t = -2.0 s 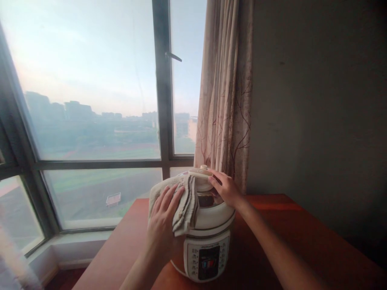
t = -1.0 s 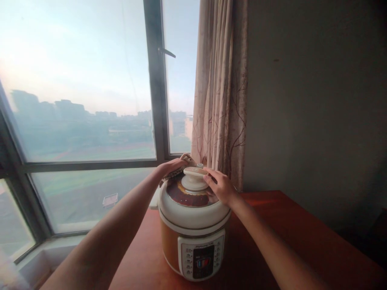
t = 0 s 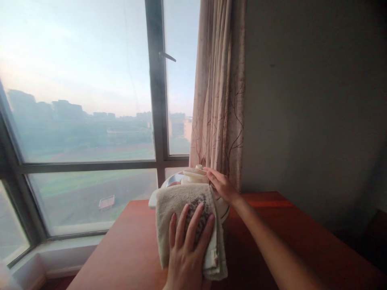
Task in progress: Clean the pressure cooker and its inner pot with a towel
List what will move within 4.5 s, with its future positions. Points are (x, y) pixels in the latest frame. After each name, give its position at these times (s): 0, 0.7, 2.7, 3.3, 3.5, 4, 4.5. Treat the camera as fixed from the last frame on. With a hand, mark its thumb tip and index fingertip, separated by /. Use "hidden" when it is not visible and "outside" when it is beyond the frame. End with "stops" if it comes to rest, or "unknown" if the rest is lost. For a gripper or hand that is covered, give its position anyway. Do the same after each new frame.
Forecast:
cream patterned towel: (189, 226) (183, 212) (286, 216) (211, 200) (211, 204) (221, 178) (247, 183)
left hand: (209, 255)/(213, 218) (186, 230)/(192, 200) (180, 207)/(187, 199) (157, 197)/(159, 190) stops
right hand: (209, 172)/(202, 169) (231, 180)/(224, 174) (317, 223)/(290, 200) (196, 242)/(212, 197) (203, 232)/(207, 200) (221, 187)/(222, 180) (267, 175)/(250, 174)

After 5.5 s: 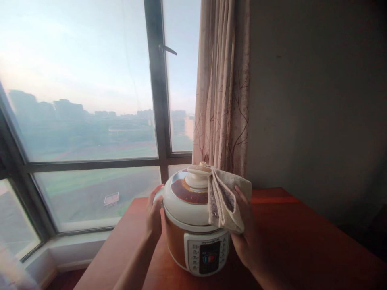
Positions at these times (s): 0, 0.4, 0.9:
cream patterned towel: (229, 198) (229, 176) (240, 185)
left hand: (162, 194)/(164, 188) (164, 182)/(166, 180) (166, 190)/(170, 185)
right hand: (228, 217)/(230, 192) (229, 185)/(226, 173) (237, 186)/(234, 188)

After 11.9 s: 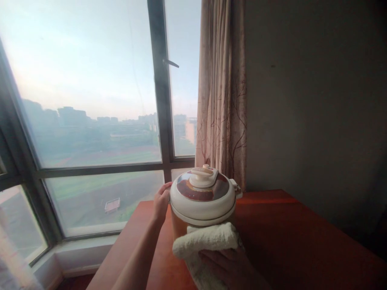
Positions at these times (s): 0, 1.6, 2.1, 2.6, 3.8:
cream patterned towel: (204, 246) hidden hidden (240, 281) (220, 243)

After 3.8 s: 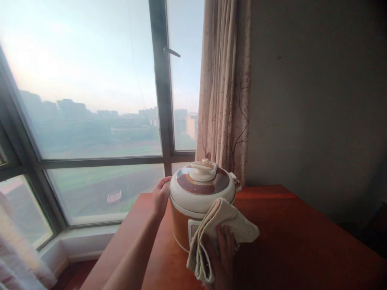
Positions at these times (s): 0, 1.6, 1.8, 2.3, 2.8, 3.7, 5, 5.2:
cream patterned towel: (218, 234) (213, 242) (211, 199) (220, 214) (222, 260) (214, 213) (193, 239) (207, 202)
right hand: (205, 263)/(201, 239) (214, 246)/(202, 238) (210, 221)/(202, 201) (222, 242)/(214, 216) (230, 288)/(220, 275) (213, 229)/(208, 201) (197, 255)/(185, 246) (208, 215)/(199, 191)

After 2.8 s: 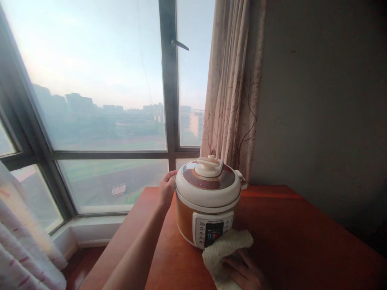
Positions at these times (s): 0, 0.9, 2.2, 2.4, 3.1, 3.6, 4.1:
cream patterned towel: (225, 255) (220, 209) (199, 233) (213, 198) (212, 232) (212, 257) (235, 258)
right hand: (233, 282)/(223, 269) (218, 224)/(214, 197) (202, 248)/(190, 239) (213, 211)/(205, 187) unknown

